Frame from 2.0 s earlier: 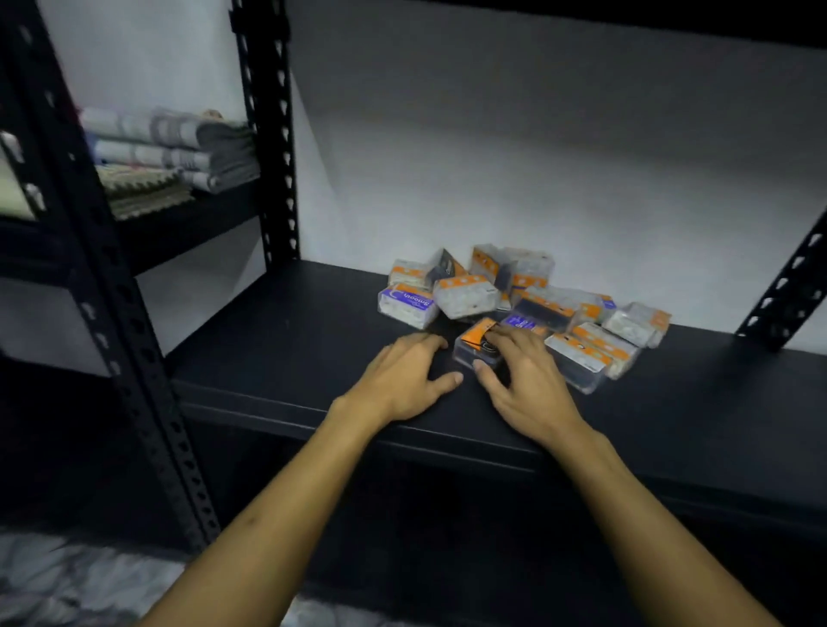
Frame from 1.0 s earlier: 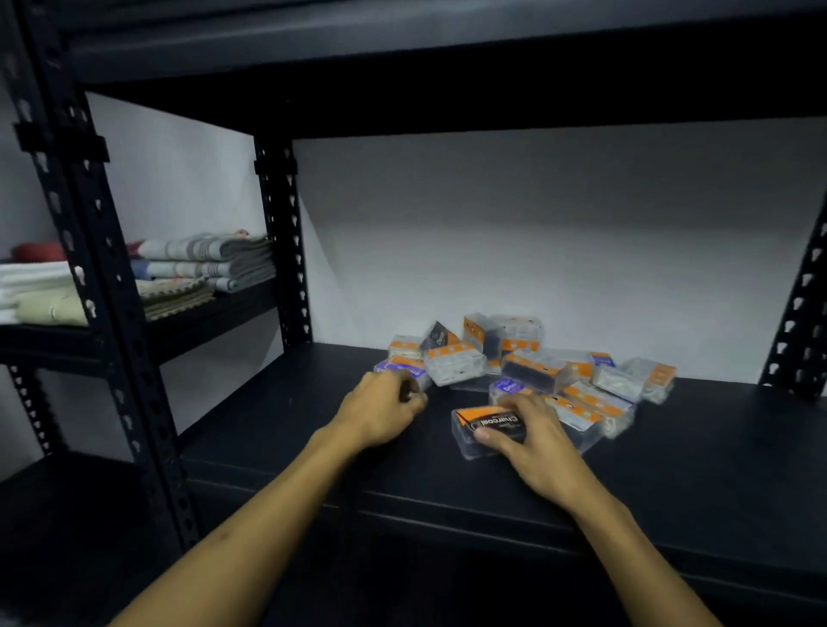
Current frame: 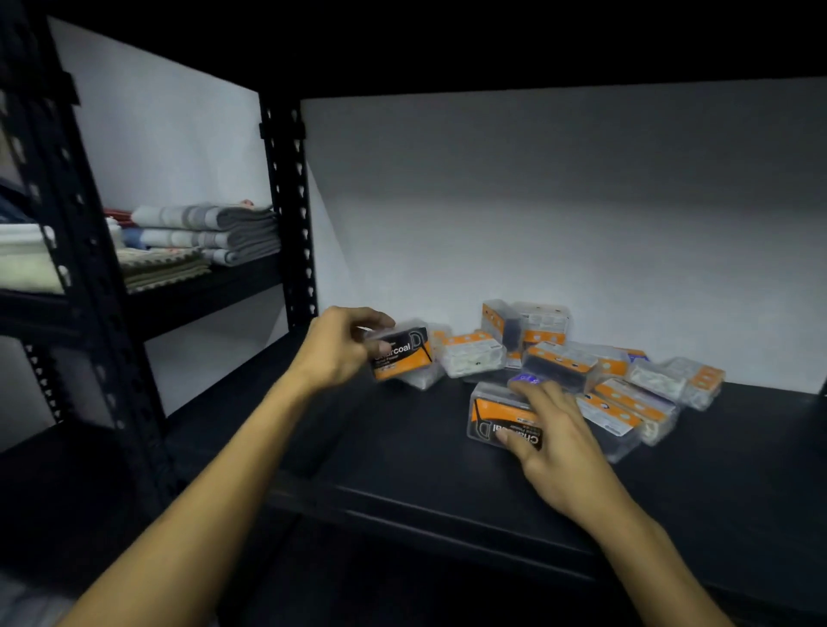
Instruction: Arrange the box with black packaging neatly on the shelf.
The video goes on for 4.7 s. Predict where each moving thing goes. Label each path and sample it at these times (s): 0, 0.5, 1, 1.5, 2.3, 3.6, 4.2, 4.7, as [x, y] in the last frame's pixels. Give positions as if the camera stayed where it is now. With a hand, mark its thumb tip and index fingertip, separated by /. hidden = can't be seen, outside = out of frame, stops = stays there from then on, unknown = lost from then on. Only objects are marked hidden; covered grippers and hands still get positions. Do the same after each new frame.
black Charcoal floss box: [504, 416] [471, 431] [470, 429] [470, 423] [462, 429] [346, 410] stops
black Charcoal floss box: [399, 352] [383, 410] [385, 411] [383, 409] [383, 410] [290, 395] stops
left hand: [388, 351]/[392, 328] [367, 402]/[386, 376] [361, 404]/[381, 376] [360, 404]/[380, 372] [367, 417]/[370, 384] [271, 399]/[269, 365] [273, 402]/[262, 373] [271, 403]/[254, 367]
right hand: [498, 432]/[505, 383] [464, 451]/[478, 399] [464, 434]/[496, 401] [458, 426]/[492, 394] [459, 440]/[464, 392] [345, 424]/[360, 397] [343, 422]/[358, 392] [330, 426]/[361, 377]

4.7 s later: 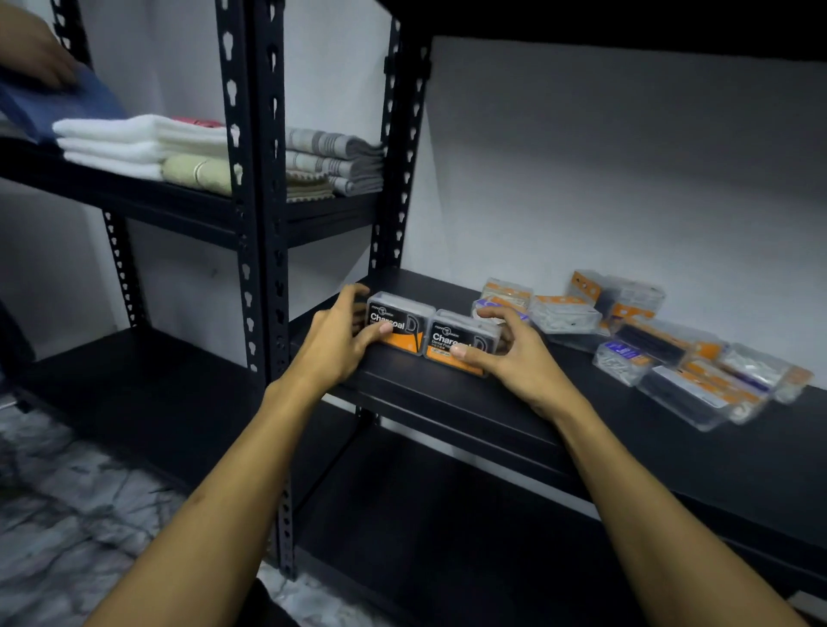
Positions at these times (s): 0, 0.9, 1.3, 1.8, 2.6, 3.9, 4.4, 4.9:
black Charcoal floss box: [592, 290] [600, 292] [595, 300] [606, 279] [571, 394] [543, 350] [463, 309] [428, 303]
black Charcoal floss box: [685, 397] hidden hidden [659, 395] [678, 429] [609, 373] [553, 352] [511, 338]
left hand: [389, 326]/[372, 292] [621, 295]/[590, 274] [626, 283]/[595, 276] [616, 274]/[619, 256] [591, 395]/[588, 357] [544, 346]/[564, 320] [451, 307]/[476, 295] [434, 291]/[440, 291]
right hand: [452, 351]/[472, 316] [660, 361]/[696, 320] [653, 347]/[668, 333] [655, 373]/[691, 354] [697, 452]/[704, 427] [615, 367]/[623, 338] [548, 345]/[558, 318] [515, 307]/[520, 328]

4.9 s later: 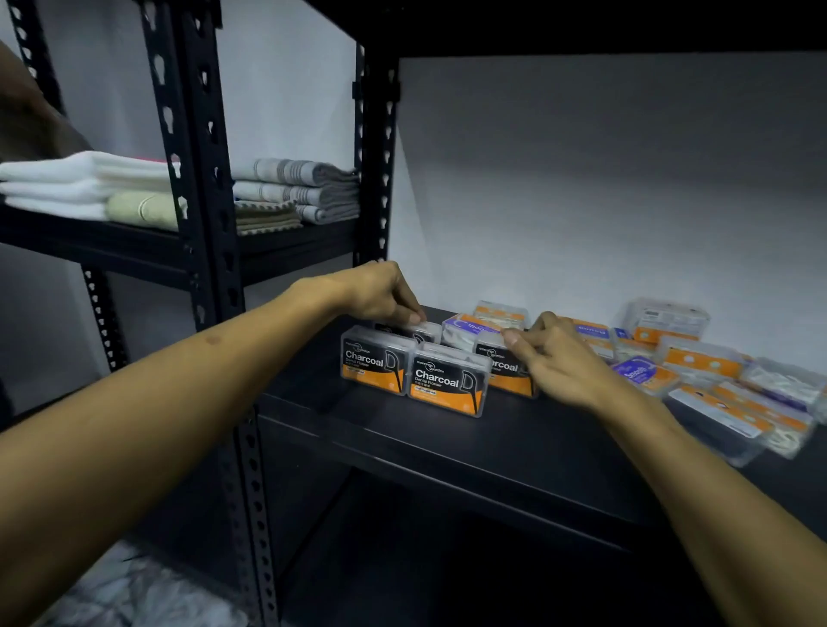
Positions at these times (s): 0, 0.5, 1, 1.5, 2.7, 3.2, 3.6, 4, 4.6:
black Charcoal floss box: [507, 367] [464, 351] stops
black Charcoal floss box: [715, 423] [715, 423] [715, 423] [715, 423] [715, 423] [715, 423] [715, 423] [719, 425] [766, 466]
black Charcoal floss box: [584, 359] [584, 359] [584, 359] [584, 359] [584, 359] [586, 363] [588, 365] [590, 368] [629, 393]
left hand: [417, 320]/[424, 319] [401, 323]/[410, 322] [398, 326]/[390, 324] [393, 331]/[394, 329] [400, 332]/[396, 322] [376, 317]/[363, 298] [627, 389]/[623, 350] [610, 382]/[589, 337] [643, 413]/[627, 397]
right hand: [508, 333]/[516, 356] [447, 343]/[452, 326] [437, 387]/[462, 340] [437, 391]/[465, 348] [439, 391]/[465, 343] [535, 388]/[548, 372] [632, 452]/[658, 414] [723, 456]/[751, 411] [751, 493]/[786, 457]

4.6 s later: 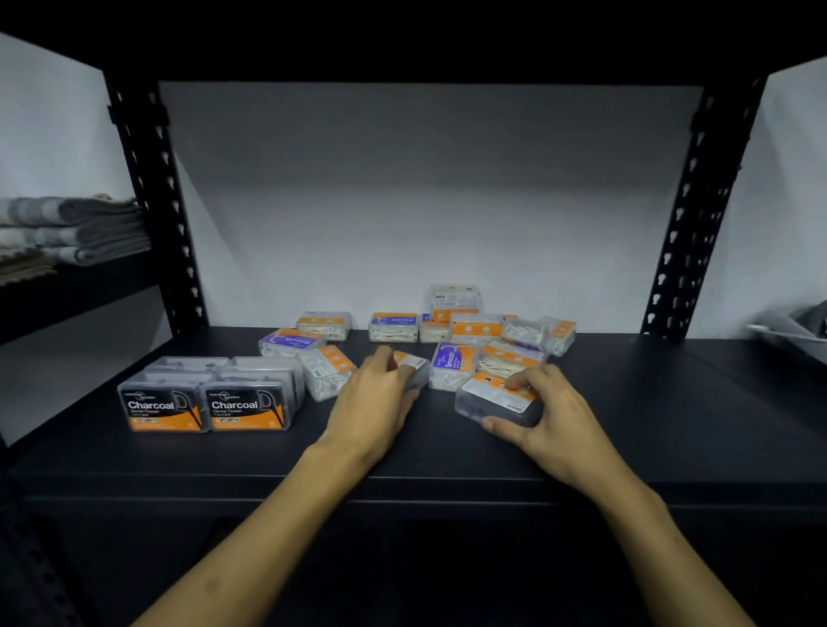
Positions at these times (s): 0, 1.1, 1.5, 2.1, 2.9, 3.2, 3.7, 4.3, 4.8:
black Charcoal floss box: [498, 401] [492, 407] [485, 385] [481, 382] [391, 408] [351, 401] [339, 367] [333, 362] [320, 372]
black Charcoal floss box: [408, 370] [422, 407] [389, 385] [370, 373] [211, 323] [159, 340] [130, 337] [191, 339] [196, 352]
left hand: [417, 384]/[409, 374] [439, 420]/[434, 360] [406, 379]/[404, 307] [385, 362]/[376, 322] [222, 312]/[201, 288] [173, 328]/[152, 306] [153, 325]/[132, 304] [188, 345]/[196, 322] [197, 337]/[206, 348]
right hand: [485, 425]/[505, 391] [482, 417]/[493, 381] [477, 393]/[504, 367] [474, 387]/[478, 310] [391, 417]/[425, 389] [345, 414]/[350, 372] [334, 379]/[341, 344] [327, 350]/[332, 331] [323, 343]/[314, 341]

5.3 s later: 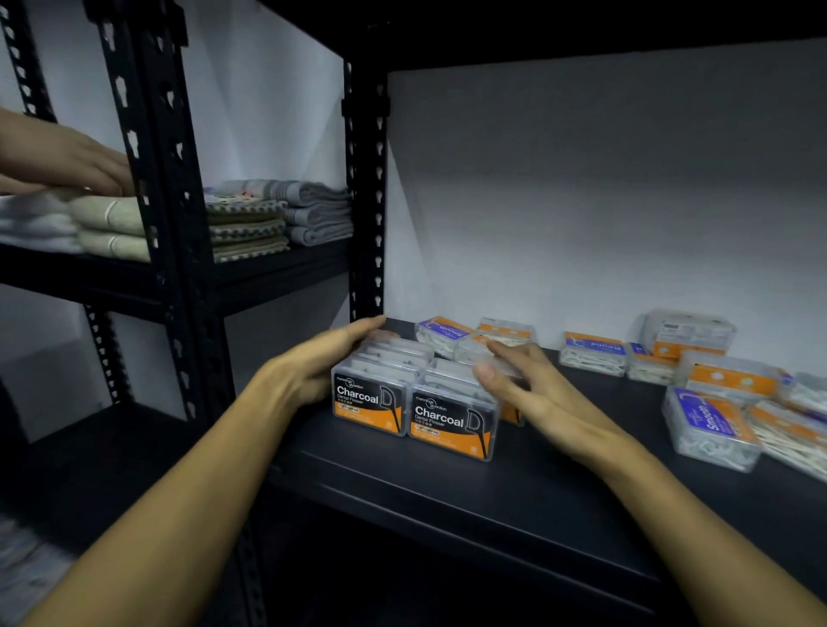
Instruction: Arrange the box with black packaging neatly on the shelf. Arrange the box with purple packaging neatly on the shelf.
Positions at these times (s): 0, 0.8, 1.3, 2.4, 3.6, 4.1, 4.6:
black Charcoal floss box: [452, 421] [453, 423] [451, 425] [457, 426] [488, 437] stops
black Charcoal floss box: [386, 362] [389, 364] [386, 361] [396, 366] stops
black Charcoal floss box: [498, 384] [472, 364] stops
black Charcoal floss box: [399, 346] [404, 349] [400, 345] [406, 349] [418, 353] stops
purple Smooth floss box: [478, 349] [478, 349] [478, 349] [478, 349] [478, 349] [513, 372] [611, 393]
purple Smooth floss box: [711, 428] [711, 428] [711, 428] [711, 428] [711, 428] [721, 427] [750, 451]
left hand: [388, 322]/[401, 344] [391, 344]/[403, 340] [342, 292]/[377, 311] [395, 359]/[379, 331] [457, 301]/[440, 266] [573, 376]/[544, 351] [651, 426]/[624, 383]
right hand: [478, 367]/[481, 339] [452, 429]/[467, 350] [452, 430]/[468, 333] [446, 434]/[464, 348] [654, 407]/[675, 357] [701, 452]/[714, 417] [733, 473]/[756, 455]

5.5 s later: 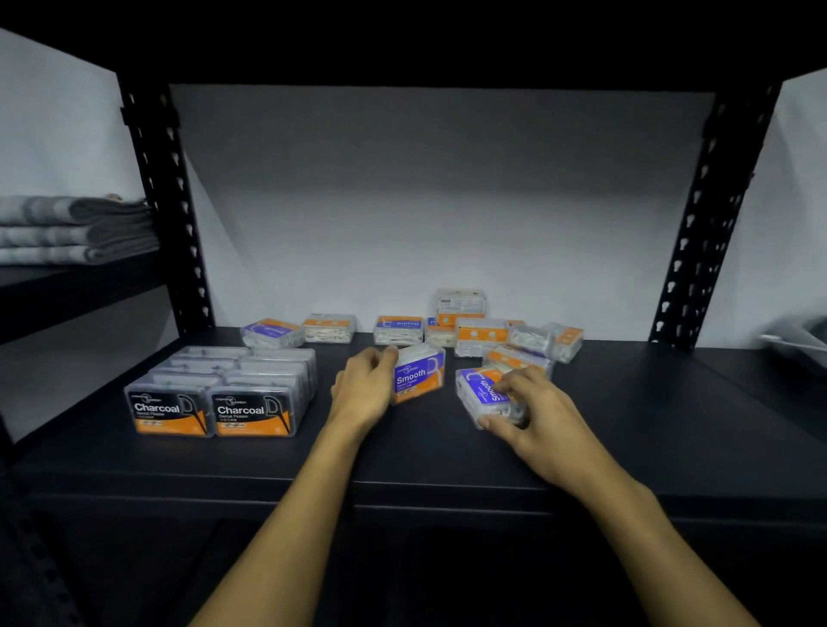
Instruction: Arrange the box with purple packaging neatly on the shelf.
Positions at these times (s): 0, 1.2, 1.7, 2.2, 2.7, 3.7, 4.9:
purple Smooth floss box: [416, 372] [421, 392] [410, 405] [371, 414] [366, 416] [389, 410] [376, 415]
purple Smooth floss box: [490, 394] [501, 397] [495, 387] [459, 413] [447, 411] [450, 410] [459, 416]
left hand: [395, 341]/[396, 372] [414, 374]/[411, 359] [425, 371]/[420, 360] [388, 389]/[391, 389] [395, 395]/[405, 383] [410, 412]/[407, 386] [251, 303]/[260, 297]
right hand: [483, 417]/[490, 387] [482, 409]/[502, 358] [488, 390]/[495, 343] [452, 430]/[451, 389] [440, 426]/[435, 385] [444, 427]/[435, 383] [385, 335]/[383, 325]

